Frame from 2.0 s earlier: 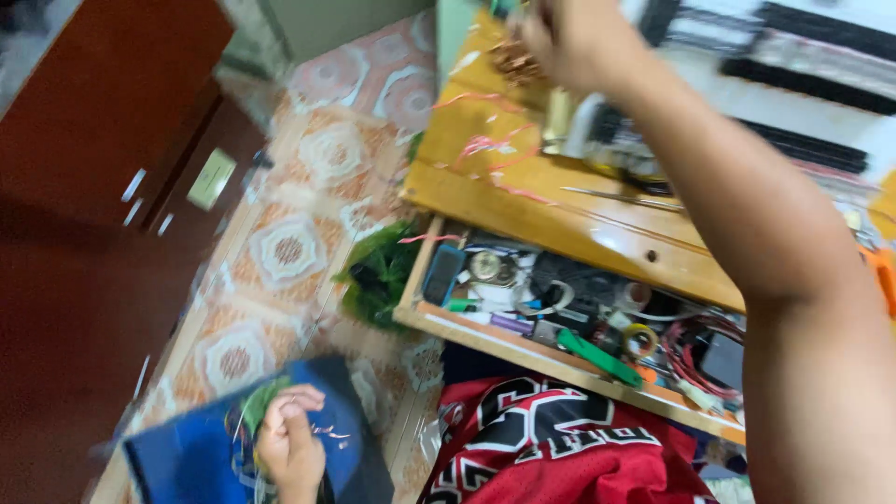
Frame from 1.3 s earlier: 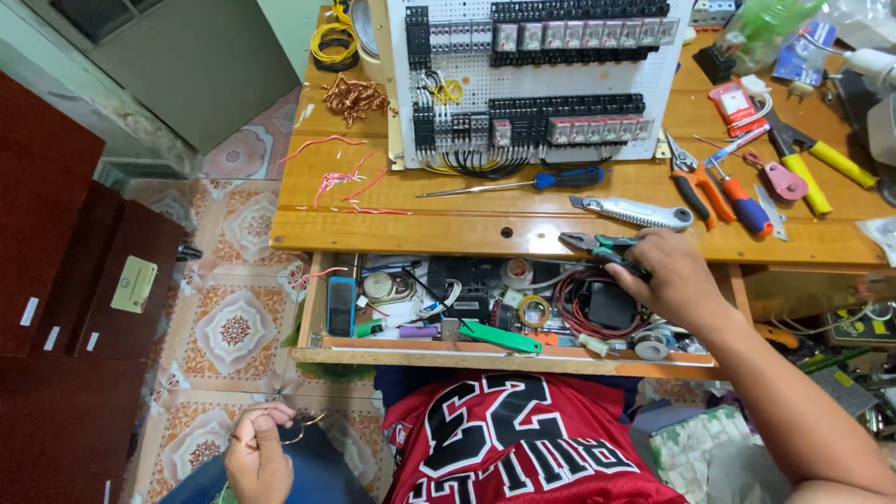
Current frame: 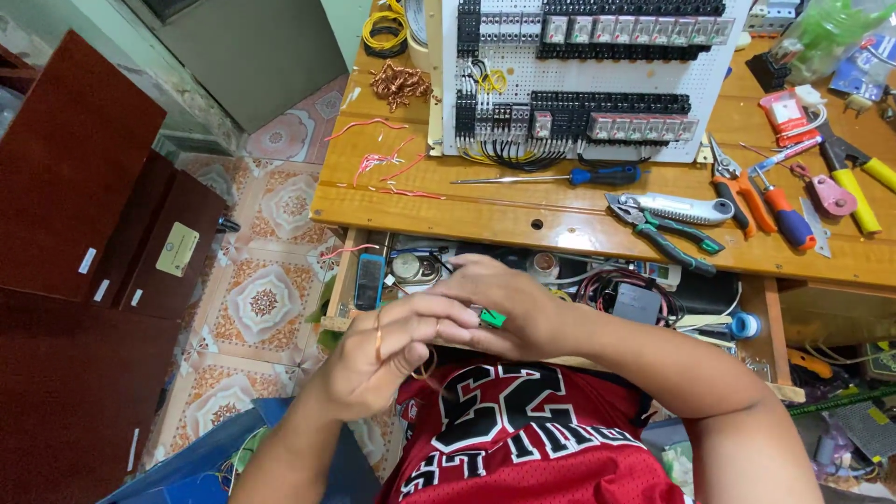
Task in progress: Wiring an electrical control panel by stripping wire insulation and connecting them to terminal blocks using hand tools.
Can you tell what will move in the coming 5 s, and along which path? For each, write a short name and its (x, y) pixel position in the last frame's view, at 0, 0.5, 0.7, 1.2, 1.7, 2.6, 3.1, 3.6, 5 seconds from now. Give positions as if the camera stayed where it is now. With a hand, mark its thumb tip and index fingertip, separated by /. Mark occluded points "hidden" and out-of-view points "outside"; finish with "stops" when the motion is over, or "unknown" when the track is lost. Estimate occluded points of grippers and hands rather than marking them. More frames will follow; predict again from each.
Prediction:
long bare copper wire: (399, 350) (425, 286) (459, 235) (527, 174) (489, 161) (540, 210) (713, 228) (753, 253) (566, 191)
left hand: (422, 351)/(470, 338) (454, 275)/(490, 274) (429, 227)/(469, 217) (323, 152)/(363, 145) (215, 125)/(233, 144) (285, 208)/(290, 229) (404, 244)/(420, 254) (508, 301)/(514, 272) (579, 203)/(582, 194)
right hand: (449, 331)/(430, 299) (456, 264)/(434, 220) (497, 227)/(487, 235) (707, 155)/(695, 174) (749, 183)/(752, 209) (799, 208)/(795, 211) unknown

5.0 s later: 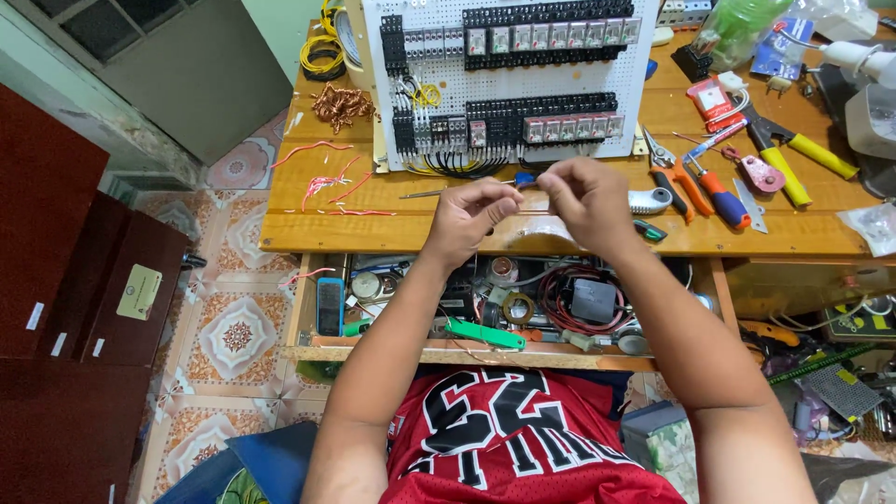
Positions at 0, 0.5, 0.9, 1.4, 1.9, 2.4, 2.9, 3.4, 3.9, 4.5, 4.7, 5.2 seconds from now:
long bare copper wire: (507, 193) (509, 210) (516, 209) (517, 211) (518, 209) (513, 205) (506, 214) (506, 214) (504, 214) (519, 214) stops
left hand: (519, 204)/(521, 195) (514, 199)/(514, 188) (516, 213)/(525, 207) (518, 212)/(519, 204) (513, 211)/(523, 206) (509, 213)/(517, 207) (510, 225)/(521, 222) (511, 224)/(519, 219) (510, 219)/(509, 213) (516, 215)/(515, 201) (528, 228)/(520, 209) (528, 225)/(524, 208)
right hand: (542, 176)/(544, 182) (515, 222)/(517, 222) (519, 209)/(523, 212) (525, 205)/(526, 212) (522, 204)/(522, 201) (519, 205)/(515, 202) (518, 213)/(510, 212) (516, 213)/(513, 213) (516, 213)/(512, 209) (529, 209)/(520, 206) (535, 213)/(524, 203) (528, 214)/(528, 204)

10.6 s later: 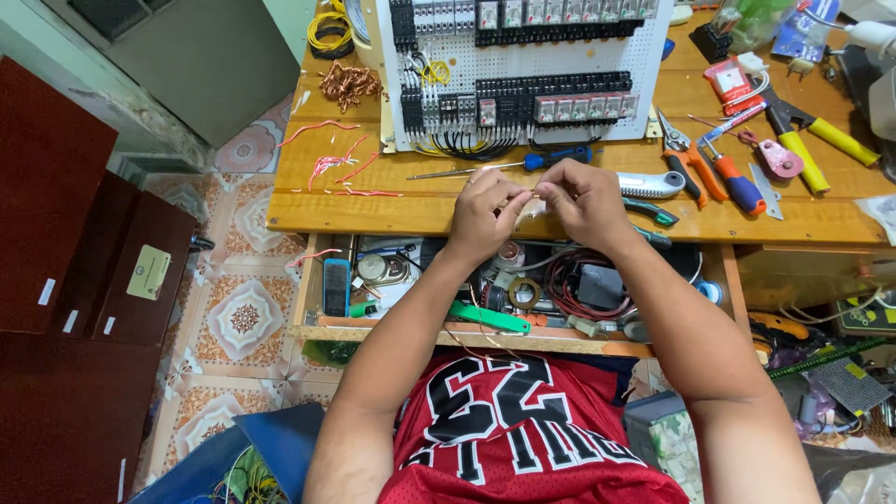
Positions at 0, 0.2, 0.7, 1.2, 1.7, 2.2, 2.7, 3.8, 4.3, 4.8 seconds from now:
long bare copper wire: (533, 192) (530, 196) (505, 194) (517, 198) (526, 205) (534, 190) (505, 178) (528, 195) stops
left hand: (530, 194)/(525, 196) (529, 202)/(530, 194) (503, 174)/(503, 166) (498, 182)/(503, 186) (522, 214)/(520, 214) (508, 185)/(513, 192) (502, 177)/(503, 179) (527, 201)/(525, 190) (527, 205)/(531, 201) (523, 210)/(527, 210)
right hand: (539, 182)/(537, 191) (534, 191)/(536, 193) (497, 218)/(503, 173) (543, 207)/(536, 200) (536, 193)/(537, 190) (554, 171)/(552, 175) (505, 213)/(511, 176) (536, 193)/(538, 195) (545, 199)/(549, 199) (539, 202)/(544, 203)

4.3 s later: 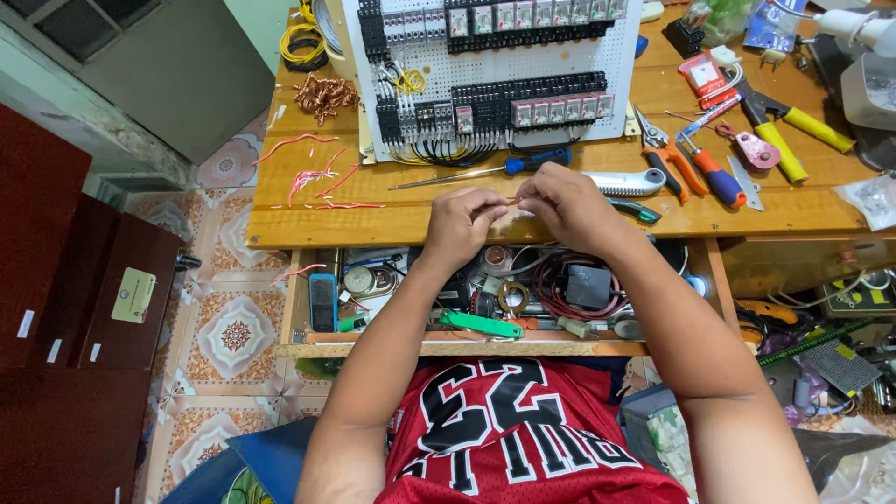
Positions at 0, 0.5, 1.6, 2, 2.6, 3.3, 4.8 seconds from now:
long bare copper wire: (511, 200) (507, 204) (509, 197) (494, 194) (486, 191) (498, 204) (511, 203)
left hand: (506, 207)/(509, 203) (503, 211)/(507, 211) (505, 205)/(505, 197) (488, 187)/(487, 177) (476, 181)/(480, 180) (502, 207)/(502, 195) (512, 212)/(510, 202)
right hand: (523, 200)/(527, 200) (518, 203)/(523, 204) (514, 184)/(513, 182) (498, 194)/(493, 189) (495, 198)/(487, 189) (503, 211)/(502, 208) (513, 202)/(514, 201)

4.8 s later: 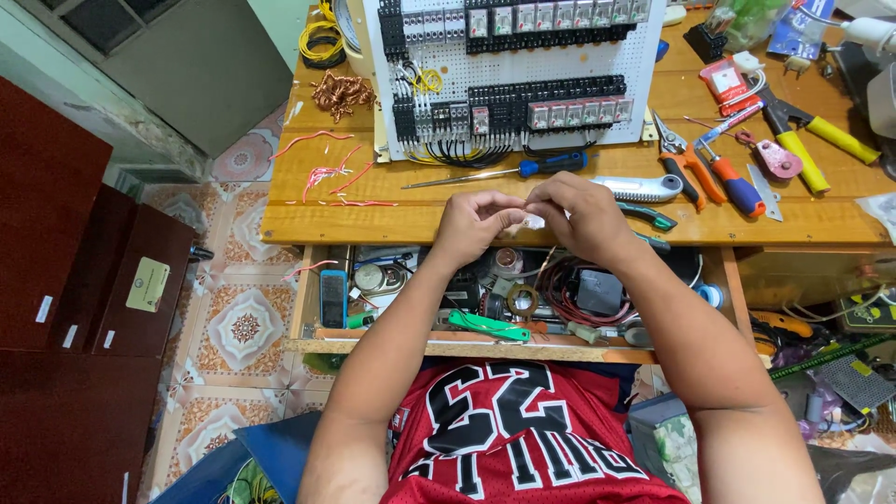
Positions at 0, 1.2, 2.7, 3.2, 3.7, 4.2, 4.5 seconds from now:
long bare copper wire: (525, 206) (520, 206) (504, 204) (522, 204) (524, 215) (527, 205) (524, 198)
left hand: (526, 215)/(524, 204) (510, 212)/(514, 211) (498, 181)/(504, 179) (518, 207)/(527, 200) (524, 222)/(529, 217) (530, 214)/(534, 211) (521, 205)/(525, 202)
right hand: (527, 205)/(529, 204) (531, 207)/(532, 204) (521, 218)/(512, 220) (535, 198)/(527, 195) (530, 216)/(526, 211) (535, 205)/(532, 204) (542, 190)/(538, 180)

